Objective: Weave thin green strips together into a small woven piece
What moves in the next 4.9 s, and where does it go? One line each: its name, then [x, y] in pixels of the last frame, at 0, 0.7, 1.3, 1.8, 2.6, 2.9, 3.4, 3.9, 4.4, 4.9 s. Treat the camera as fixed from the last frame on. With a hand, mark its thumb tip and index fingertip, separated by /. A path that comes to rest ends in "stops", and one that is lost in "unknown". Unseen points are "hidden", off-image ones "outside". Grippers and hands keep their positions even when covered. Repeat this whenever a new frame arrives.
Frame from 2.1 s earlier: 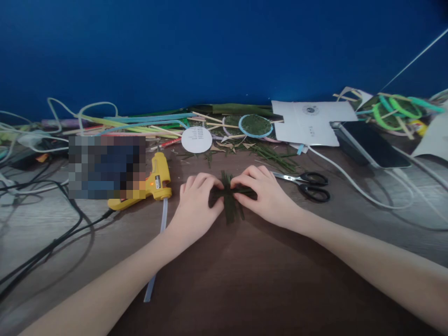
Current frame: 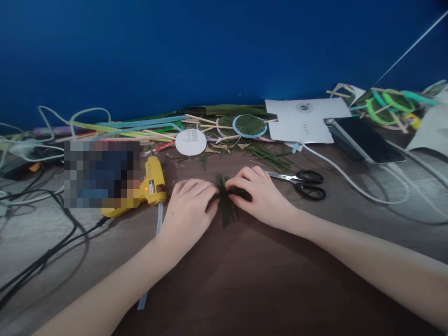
right hand: [232, 195]/[228, 192] [233, 198]/[228, 192] [237, 195]/[229, 191] [236, 197]/[231, 193] [234, 195]/[230, 194] [232, 199]/[228, 199] [230, 199]/[232, 205] [229, 200]/[231, 204] [231, 197]/[231, 203] [236, 197]/[235, 194]

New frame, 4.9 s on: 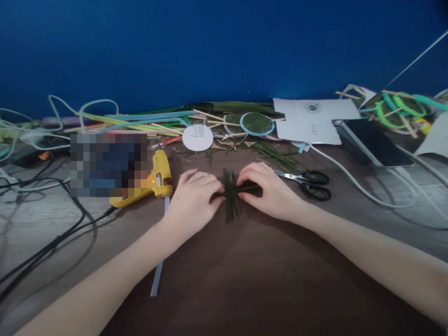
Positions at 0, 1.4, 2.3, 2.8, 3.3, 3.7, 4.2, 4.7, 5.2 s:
single thin green leaf strip: hidden hidden hidden hidden [268, 138] [241, 150] [228, 162] [223, 172] [224, 175]
left hand: [222, 196]/[221, 195] [211, 186]/[217, 187] [202, 184]/[211, 179] [191, 181]/[201, 183] [209, 172]/[216, 177] [211, 166]/[215, 166] [210, 179]/[216, 172] [218, 189]/[219, 177] [219, 191]/[219, 176]
right hand: [241, 193]/[241, 190] [268, 165]/[260, 163] [274, 150]/[272, 154] [276, 152]/[272, 153] [282, 140]/[271, 137] [253, 152]/[249, 154] [238, 161]/[239, 164] [240, 170]/[223, 179] [243, 174]/[224, 183]

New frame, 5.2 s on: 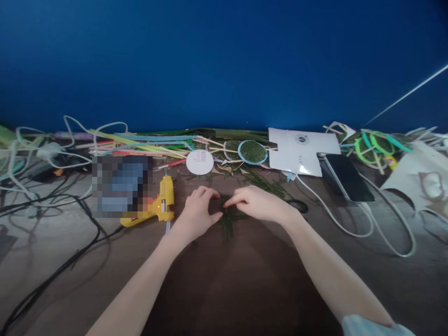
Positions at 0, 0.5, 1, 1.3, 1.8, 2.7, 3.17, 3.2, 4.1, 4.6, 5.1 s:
single thin green leaf strip: [224, 202] [229, 201] [234, 201] [229, 203] [226, 199] [225, 200] [226, 201] [226, 201] [227, 203] [226, 205] [227, 207]
left hand: [218, 213]/[219, 200] [218, 214]/[228, 217] [210, 206]/[219, 206] [209, 204]/[215, 203] [220, 211]/[217, 200] [221, 211]/[220, 198] [221, 212]/[219, 203] [221, 212]/[219, 203] [220, 212]/[217, 203] [221, 213]/[218, 198] [220, 215]/[220, 208]
right hand: [240, 203]/[223, 209] [243, 187]/[230, 191] [246, 194]/[242, 190] [246, 205]/[245, 207] [237, 190]/[236, 193] [230, 188]/[230, 191] [233, 185]/[233, 187] [234, 184]/[234, 186] [234, 202]/[236, 204] [234, 207]/[240, 207] [234, 212]/[240, 212]

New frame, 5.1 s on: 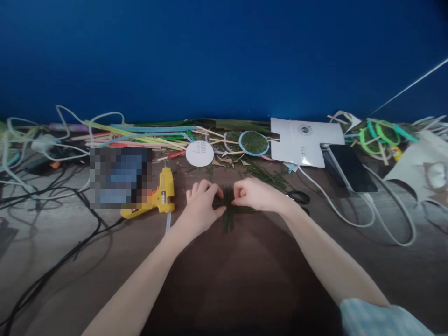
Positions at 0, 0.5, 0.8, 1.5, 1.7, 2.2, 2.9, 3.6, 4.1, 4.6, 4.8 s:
left hand: [220, 207]/[220, 200] [220, 205]/[221, 201] [221, 207]/[226, 204] [224, 202]/[225, 208] stops
right hand: [235, 203]/[241, 203] [235, 204]/[242, 202] [235, 204]/[241, 203] [235, 180]/[231, 183] [236, 185]/[229, 186] [235, 190]/[223, 193] [227, 191]/[228, 191] [229, 191]/[229, 199] [232, 193]/[233, 200] stops

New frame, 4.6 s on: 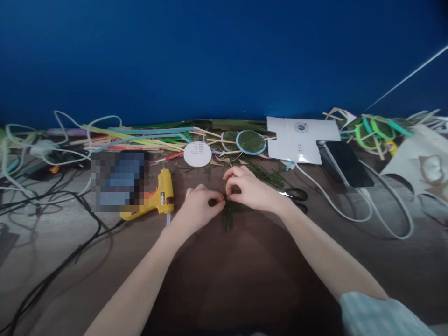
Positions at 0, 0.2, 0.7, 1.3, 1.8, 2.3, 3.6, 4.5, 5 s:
left hand: [223, 203]/[223, 208] [224, 204]/[224, 207] [222, 205]/[223, 207] [224, 205]/[223, 207] [223, 204]/[223, 208] [224, 204]/[223, 208] [222, 201]/[224, 204] [229, 219]/[228, 202] [224, 210]/[228, 203]
right hand: [230, 196]/[231, 199] [231, 195]/[231, 198] [232, 194]/[231, 197] [235, 196]/[232, 199] [234, 200]/[232, 199] [232, 196]/[232, 196] [238, 207]/[237, 209] [234, 206]/[233, 205] [234, 203]/[232, 208]

